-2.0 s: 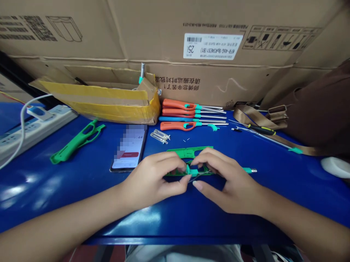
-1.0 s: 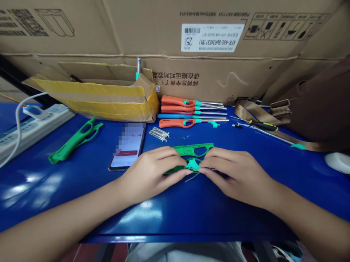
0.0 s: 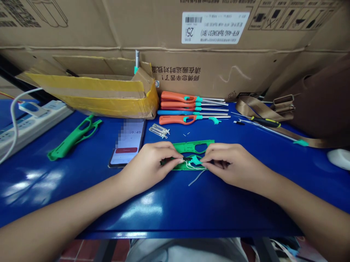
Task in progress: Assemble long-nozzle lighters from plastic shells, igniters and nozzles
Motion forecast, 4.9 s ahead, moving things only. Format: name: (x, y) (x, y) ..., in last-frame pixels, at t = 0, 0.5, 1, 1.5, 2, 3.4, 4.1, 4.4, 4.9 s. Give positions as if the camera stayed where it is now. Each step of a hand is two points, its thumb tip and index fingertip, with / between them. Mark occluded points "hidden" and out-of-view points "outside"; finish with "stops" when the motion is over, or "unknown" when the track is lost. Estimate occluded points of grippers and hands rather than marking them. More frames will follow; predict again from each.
left hand: (182, 161)/(185, 162) (185, 161)/(188, 160) (185, 161)/(188, 160) (186, 162)/(188, 161) (187, 162)/(190, 160) (184, 162)/(188, 160) (182, 169)/(187, 160) stops

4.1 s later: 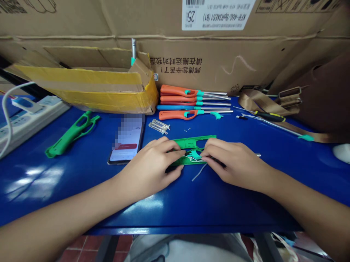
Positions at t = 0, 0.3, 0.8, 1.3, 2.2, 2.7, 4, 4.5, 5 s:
left hand: (183, 165)/(188, 156) (183, 163)/(190, 154) (182, 164)/(188, 156) (183, 164)/(187, 155) (183, 165)/(187, 157) (183, 164)/(186, 157) (185, 167)/(193, 157) (187, 168)/(197, 164) (184, 169)/(194, 165)

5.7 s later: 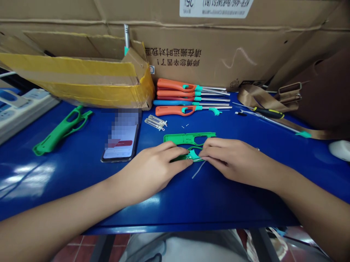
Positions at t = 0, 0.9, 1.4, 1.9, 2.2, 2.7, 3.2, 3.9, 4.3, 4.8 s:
clear gas tank: (154, 124) (154, 124) (154, 125) (153, 126) (154, 128) (172, 145) (179, 157) stops
left hand: (179, 166)/(193, 161) (181, 167)/(190, 162) (174, 144)/(178, 138) (152, 131)/(160, 124) (153, 129)/(157, 127) (173, 148)/(173, 146) (178, 161)/(185, 159) stops
right hand: (206, 158)/(200, 162) (201, 157)/(200, 161) (200, 163)/(194, 161) (199, 168)/(189, 165) (198, 169)/(188, 165) (200, 171)/(199, 172) (199, 158)/(194, 161) stops

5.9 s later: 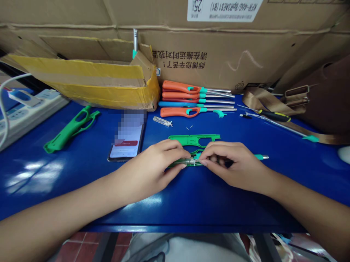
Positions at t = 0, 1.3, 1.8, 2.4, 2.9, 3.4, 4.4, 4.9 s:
left hand: (186, 165)/(195, 161) (186, 166)/(195, 164) (186, 164)/(198, 159) (187, 161)/(197, 156) (184, 161)/(194, 159) (180, 164)/(185, 162) stops

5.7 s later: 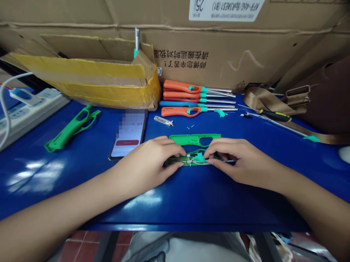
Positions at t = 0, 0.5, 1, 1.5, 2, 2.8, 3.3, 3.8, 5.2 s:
green shell half with nozzle: (192, 162) (194, 161) (195, 160) (196, 160) (196, 159) (195, 158) (193, 157) stops
left hand: (182, 161)/(187, 159) (186, 166)/(198, 163) (186, 168)/(199, 163) (188, 165)/(196, 162) (187, 164)/(193, 163) (184, 159)/(185, 157) (181, 158)/(185, 156) (173, 152)/(174, 149) (183, 161)/(185, 148)
right hand: (210, 158)/(205, 162) (211, 160)/(209, 163) (212, 159)/(209, 163) (212, 160)/(207, 163) (212, 160)/(208, 164) (212, 159)/(208, 162) (213, 158)/(209, 162) (218, 145)/(213, 144) (216, 153)/(211, 153)

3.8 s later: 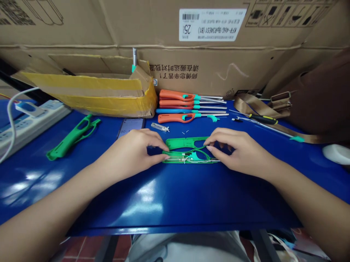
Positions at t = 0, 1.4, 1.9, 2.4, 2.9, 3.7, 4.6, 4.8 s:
green shell cover half: (190, 143) (190, 143) (190, 143) (190, 137) (192, 149) (189, 155) stops
left hand: (169, 156)/(170, 153) (179, 164)/(180, 152) (180, 162)/(183, 155) (178, 153)/(183, 142) (178, 159)/(183, 144) (173, 163)/(178, 154) stops
right hand: (210, 148)/(205, 147) (208, 156)/(204, 156) (204, 157)/(202, 159) (209, 143)/(209, 145) (202, 152)/(198, 136) (197, 162)/(193, 151) stops

